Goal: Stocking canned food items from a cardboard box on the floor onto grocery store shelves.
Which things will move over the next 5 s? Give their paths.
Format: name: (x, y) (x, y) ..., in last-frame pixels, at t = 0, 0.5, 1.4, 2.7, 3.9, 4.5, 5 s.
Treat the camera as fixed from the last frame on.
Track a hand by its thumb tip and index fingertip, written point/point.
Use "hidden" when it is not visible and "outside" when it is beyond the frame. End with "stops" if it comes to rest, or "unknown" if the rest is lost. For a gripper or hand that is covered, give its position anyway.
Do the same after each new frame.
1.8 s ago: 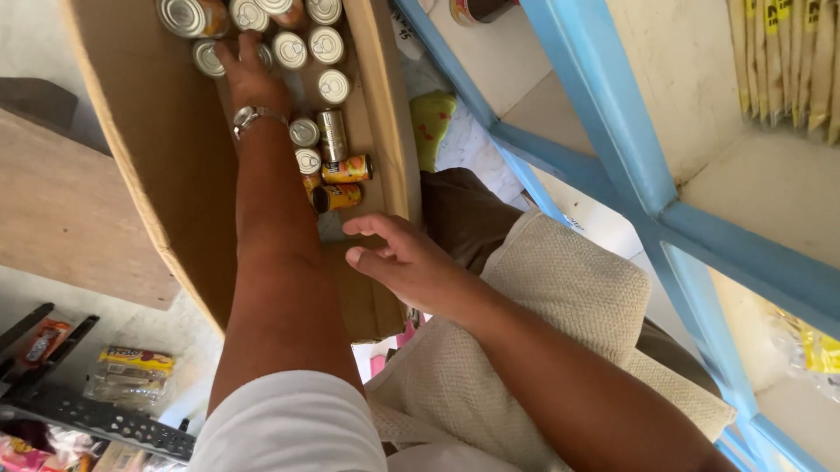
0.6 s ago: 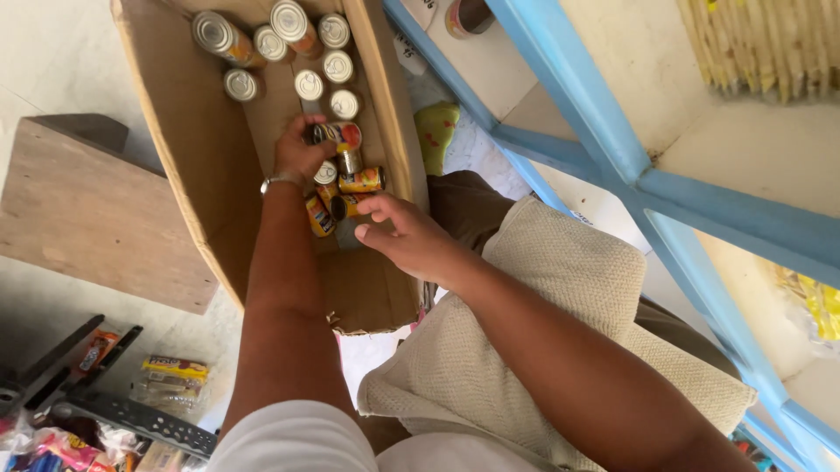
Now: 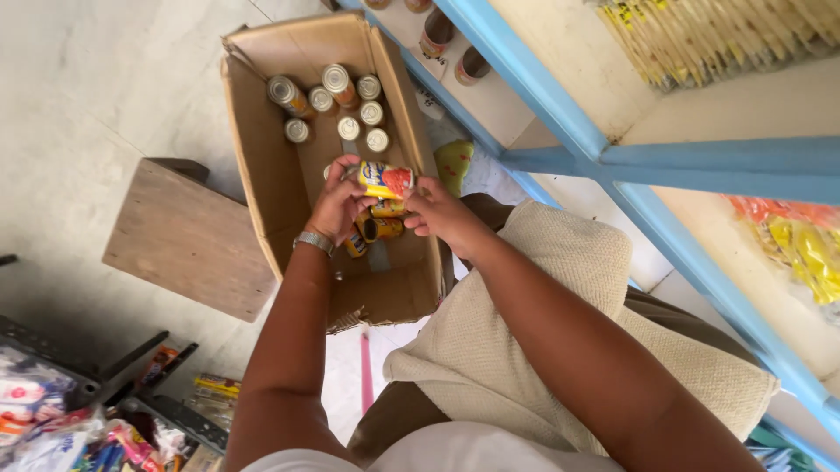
yellow Argentina can with red meat picture: (385, 181) (405, 244) (516, 330) outside outside outside outside
left hand: (359, 187)/(356, 159) (391, 271)/(381, 228) (496, 353)/(483, 285) outside outside outside unknown
right hand: (405, 193)/(408, 185) (432, 221)/(426, 224) (522, 328)/(533, 295) outside outside outside outside

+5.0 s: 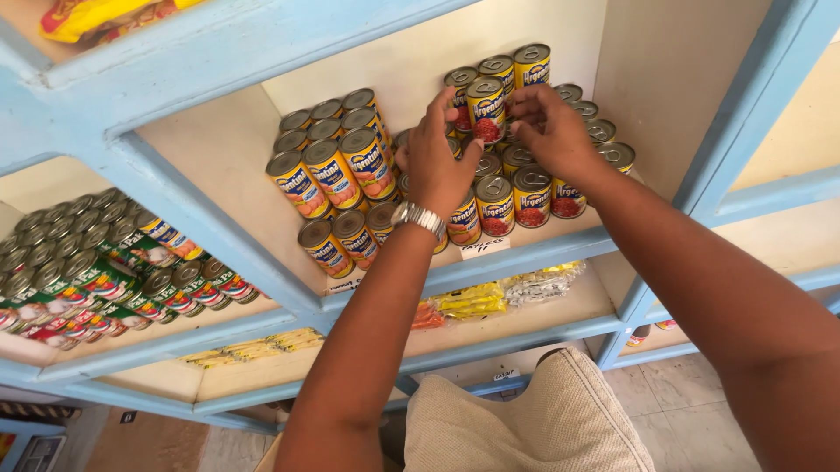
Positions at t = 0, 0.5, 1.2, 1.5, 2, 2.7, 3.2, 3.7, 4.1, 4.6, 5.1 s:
yellow Argentina can with red meat picture: (334, 454) (334, 454) (334, 454) (334, 454) (334, 454) (334, 454) (330, 453) (345, 458) (346, 463) (355, 469) outside
left hand: (480, 148)/(447, 89) (411, 364)/(420, 339) outside outside outside (349, 466)/(336, 459) (344, 464)/(328, 441) (351, 458)/(337, 454) (341, 466)/(331, 466) outside outside
right hand: (514, 127)/(514, 99) (487, 176)/(482, 164) (342, 428)/(327, 411) (320, 445)/(313, 432) (336, 452)/(337, 449) (342, 455)/(352, 449) (340, 464)/(350, 454) (332, 465)/(342, 457) (335, 464)/(343, 455) (342, 466)/(352, 454) outside/(346, 455)

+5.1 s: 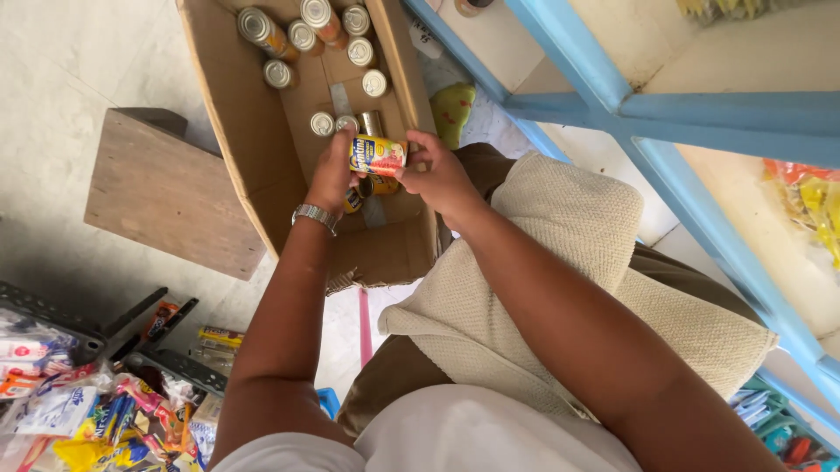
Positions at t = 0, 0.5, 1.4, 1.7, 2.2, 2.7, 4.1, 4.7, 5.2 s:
yellow Argentina can with red meat picture: (378, 155) (378, 160) (580, 312) outside hidden hidden hidden hidden hidden
left hand: (346, 126)/(363, 150) (384, 167)/(378, 154) (505, 291)/(492, 219) (665, 358)/(693, 276) outside outside unknown
right hand: (397, 175)/(407, 136) (398, 179)/(403, 153) (534, 279)/(550, 230) (741, 396)/(793, 346) outside outside outside outside outside

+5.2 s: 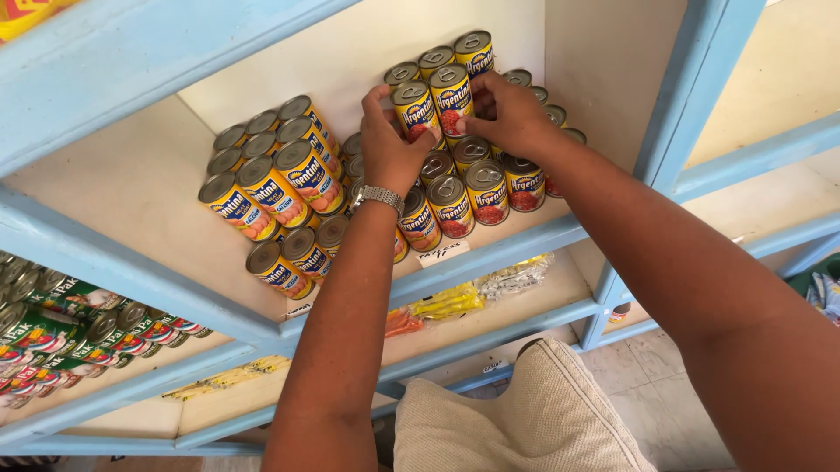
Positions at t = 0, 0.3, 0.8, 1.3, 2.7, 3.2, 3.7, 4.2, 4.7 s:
yellow Argentina can with red meat picture: (416, 113) (427, 135) stops
yellow Argentina can with red meat picture: (453, 101) (462, 124) stops
left hand: (436, 133)/(387, 90) (422, 148)/(384, 102) outside/(418, 441) outside outside outside outside outside outside
right hand: (460, 126)/(470, 93) (464, 106)/(481, 67) (483, 276)/(498, 234) (431, 439)/(417, 422) (377, 462)/(381, 462) outside/(378, 471) (370, 469)/(376, 463) (366, 468)/(370, 460) (359, 469)/(363, 471)

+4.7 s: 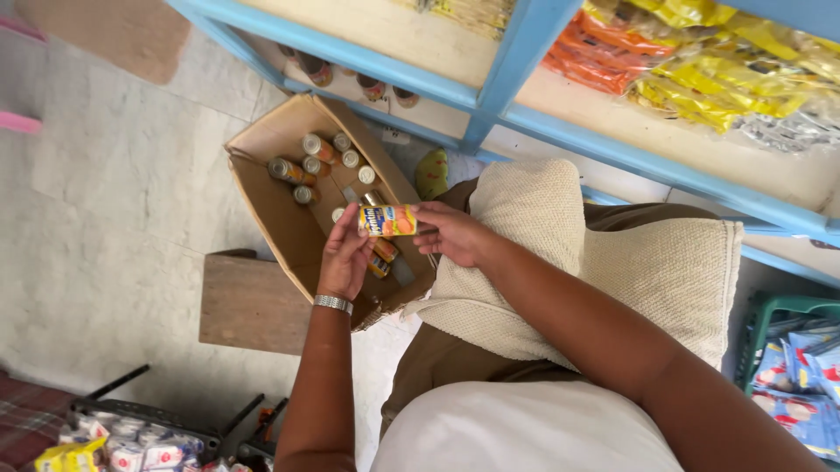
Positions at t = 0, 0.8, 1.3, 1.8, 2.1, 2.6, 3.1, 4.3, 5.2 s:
yellow Argentina can with orange sausage picture: (388, 220) (448, 223) (626, 189) outside outside outside outside outside hidden
left hand: (361, 232)/(353, 204) (440, 245)/(415, 200) (611, 217)/(591, 154) outside unknown
right hand: (416, 208)/(411, 211) (474, 252)/(471, 222) (636, 243)/(650, 190) outside outside outside outside outside (633, 268)/(629, 244)

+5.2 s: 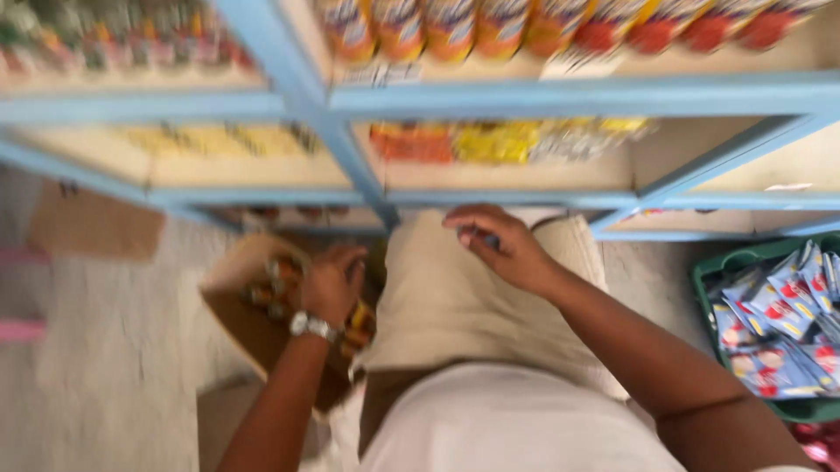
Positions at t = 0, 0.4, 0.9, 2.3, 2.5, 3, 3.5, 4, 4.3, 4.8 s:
yellow Argentina can with orange sausage picture: hidden (354, 301) (354, 301) (375, 303) (379, 305) (395, 306) (390, 310) (359, 308) (343, 310) (341, 311)
left hand: (361, 267)/(363, 254) (318, 316)/(313, 306) (346, 323)/(339, 327) (381, 316)/(366, 298) (384, 313)/(372, 300) (388, 306)/(382, 310) (378, 315)/(378, 317) (340, 317)/(344, 315) (327, 322)/(330, 315) (313, 322)/(315, 313)
right hand: (466, 242)/(451, 225) (403, 281)/(388, 269) (326, 274)/(320, 271) (339, 308)/(342, 314) (341, 308)/(343, 314) (343, 308)/(346, 314) (344, 310)/(347, 314) (353, 298)/(362, 285) (346, 297)/(361, 283) (350, 304)/(358, 290)

